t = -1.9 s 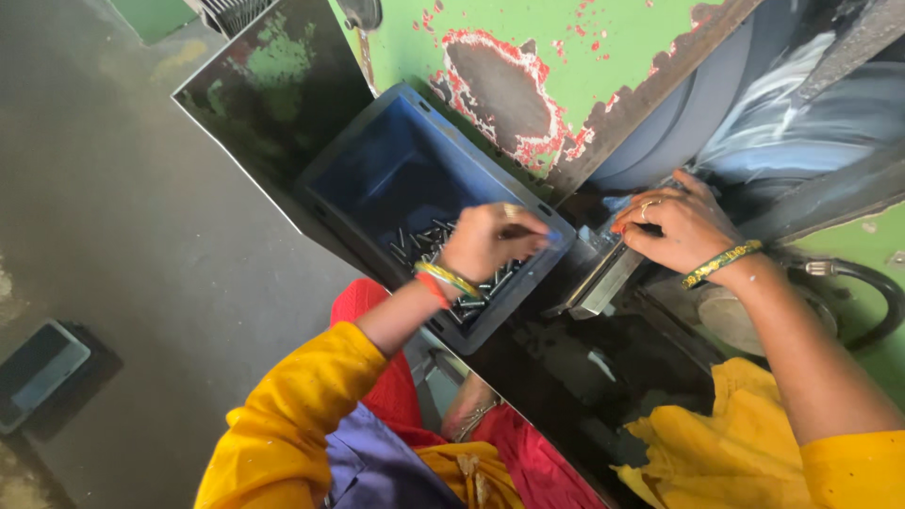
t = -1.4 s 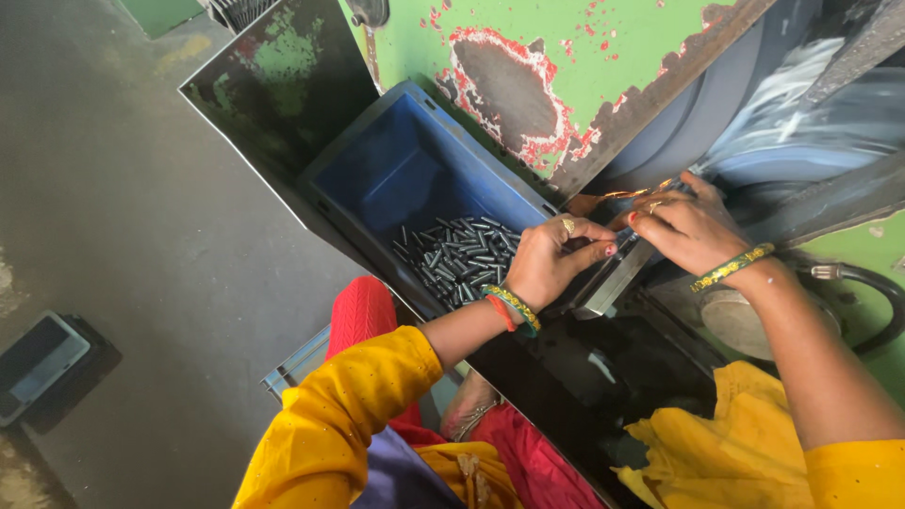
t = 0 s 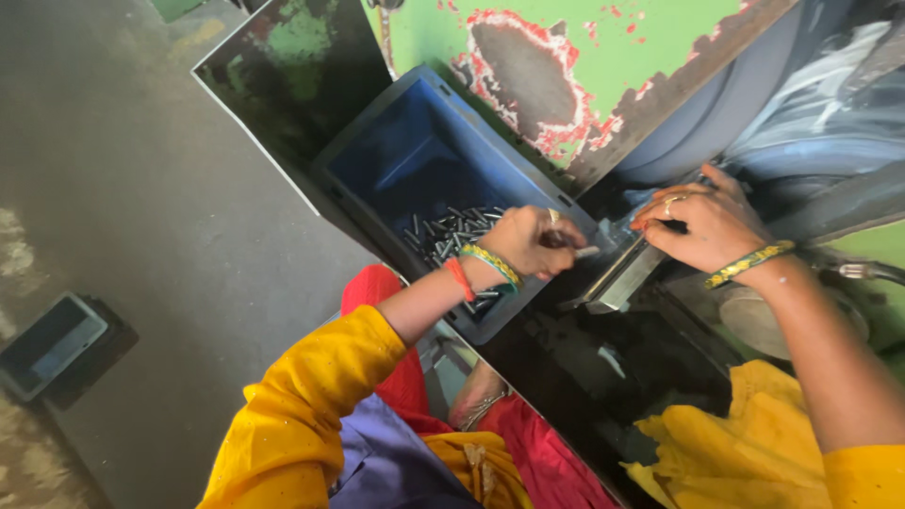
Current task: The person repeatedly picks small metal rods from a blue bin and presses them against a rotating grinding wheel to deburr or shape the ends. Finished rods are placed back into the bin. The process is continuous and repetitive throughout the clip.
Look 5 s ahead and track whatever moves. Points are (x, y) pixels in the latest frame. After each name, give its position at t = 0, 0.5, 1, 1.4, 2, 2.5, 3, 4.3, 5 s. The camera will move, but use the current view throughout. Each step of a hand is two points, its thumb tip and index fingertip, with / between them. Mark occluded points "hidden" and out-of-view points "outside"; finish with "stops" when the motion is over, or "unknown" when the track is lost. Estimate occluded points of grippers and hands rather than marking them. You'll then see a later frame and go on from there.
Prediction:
left hand: (565, 259)/(576, 248) (609, 243)/(624, 231) (517, 247)/(525, 238) (620, 264)/(615, 252) (504, 254)/(510, 252) (504, 263)/(503, 247) (628, 252)/(632, 244) (612, 257)/(615, 240) (495, 236)/(502, 231)
right hand: (648, 234)/(641, 229) (640, 252)/(638, 236) (652, 235)/(644, 228) (656, 228)/(646, 223) (647, 237)/(643, 228) (657, 227)/(649, 221) (661, 221)/(646, 220) (661, 227)/(653, 223) (647, 236)/(643, 227)

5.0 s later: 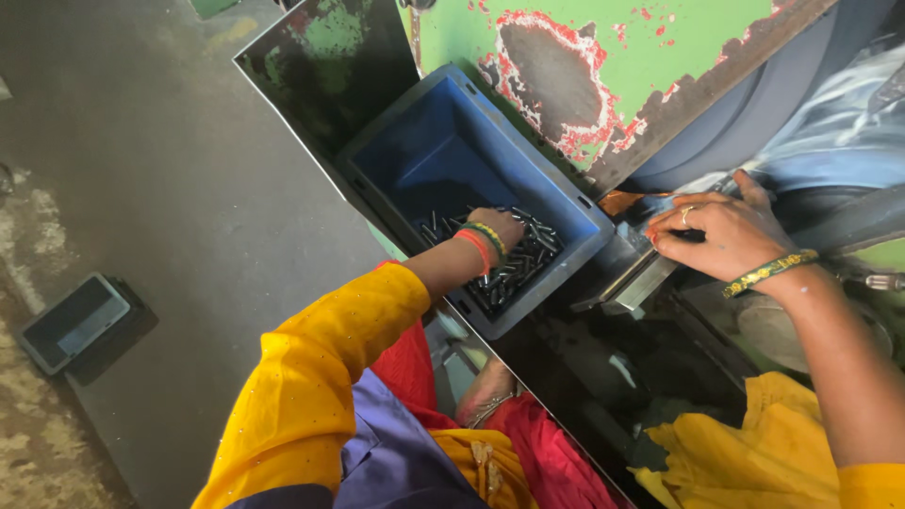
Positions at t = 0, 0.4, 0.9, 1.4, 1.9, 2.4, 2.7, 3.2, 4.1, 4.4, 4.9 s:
left hand: (505, 239)/(513, 235) (598, 258)/(600, 243) (630, 237)/(655, 226) (517, 233)/(520, 230) (636, 266)/(640, 250) (636, 225)/(651, 216) (515, 234)/(522, 224) (570, 243)/(573, 224) (538, 224)/(543, 218) (527, 224)/(532, 219) (622, 260)/(630, 247)
right hand: (657, 245)/(653, 237) (667, 239)/(659, 232) (654, 254)/(656, 238) (664, 241)/(657, 238) (673, 236)/(668, 231) (654, 250)/(660, 232) (662, 245)/(658, 238) (671, 243)/(665, 238) (658, 248)/(657, 239) (663, 248)/(661, 239) (671, 236)/(664, 230)

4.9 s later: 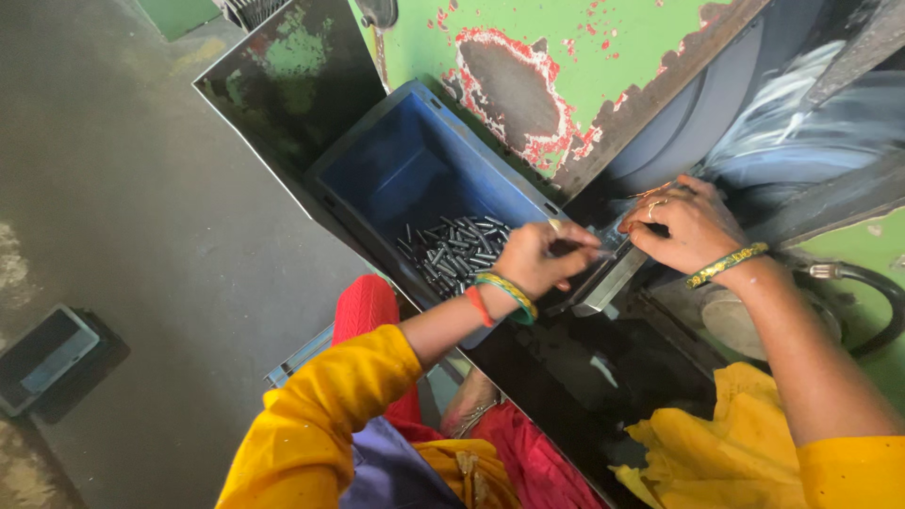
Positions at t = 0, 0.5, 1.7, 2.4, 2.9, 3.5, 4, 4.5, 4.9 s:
left hand: (587, 259)/(594, 246) (518, 228)/(521, 221) (605, 247)/(625, 232) (501, 240)/(504, 227) (610, 264)/(610, 250) (506, 241)/(512, 231) (495, 235)/(499, 226) (496, 233)/(488, 211) (608, 264)/(612, 251)
right hand: (632, 232)/(626, 227) (620, 251)/(620, 242) (616, 259)/(621, 234) (629, 241)/(623, 234) (632, 233)/(624, 226) (625, 247)/(621, 241) (632, 240)/(628, 234) stops

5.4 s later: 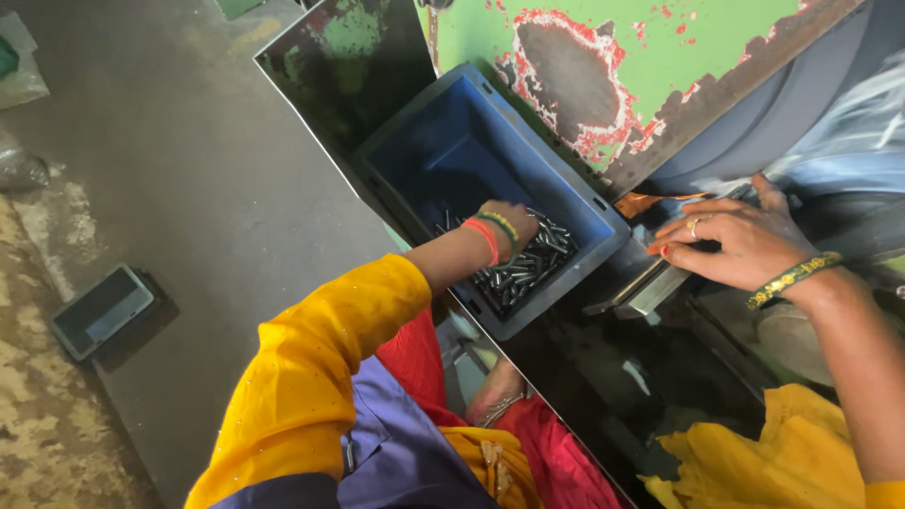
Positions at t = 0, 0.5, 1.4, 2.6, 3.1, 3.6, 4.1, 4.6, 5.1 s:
left hand: (516, 239)/(521, 237) (505, 242)/(511, 234) (544, 235)/(549, 226) (576, 264)/(582, 246) (651, 248)/(671, 241) (516, 242)/(516, 245) (664, 259)/(659, 243) (579, 225)/(593, 217) (531, 226)/(534, 224)
right hand: (669, 258)/(658, 253) (677, 255)/(667, 258) (657, 273)/(666, 248) (694, 243)/(677, 239) (674, 259)/(673, 243) (682, 248)/(675, 244) (700, 240)/(690, 231) (663, 264)/(659, 253) (680, 247)/(672, 244)

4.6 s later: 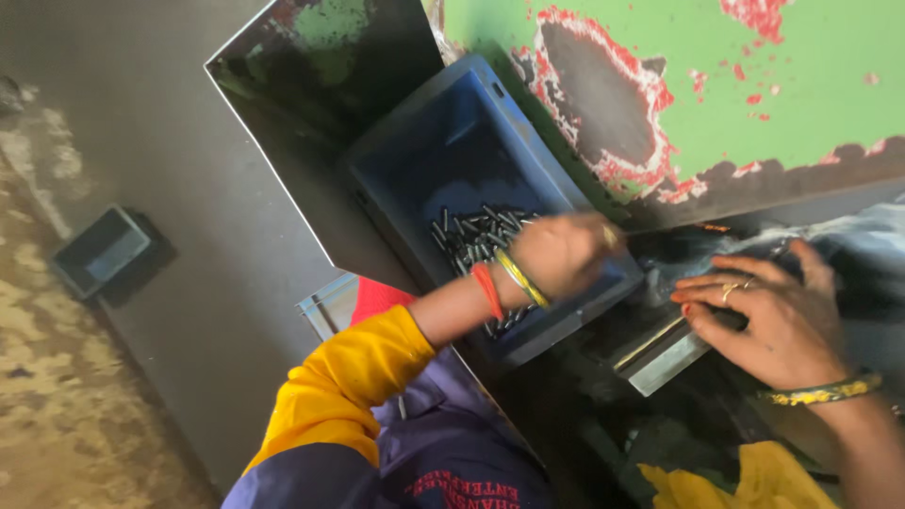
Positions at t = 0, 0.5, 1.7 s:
left hand: (592, 262)/(609, 253) (538, 239)/(542, 236) (521, 240)/(520, 239)
right hand: (685, 322)/(680, 303) (707, 306)/(698, 298) (706, 312)/(690, 298)

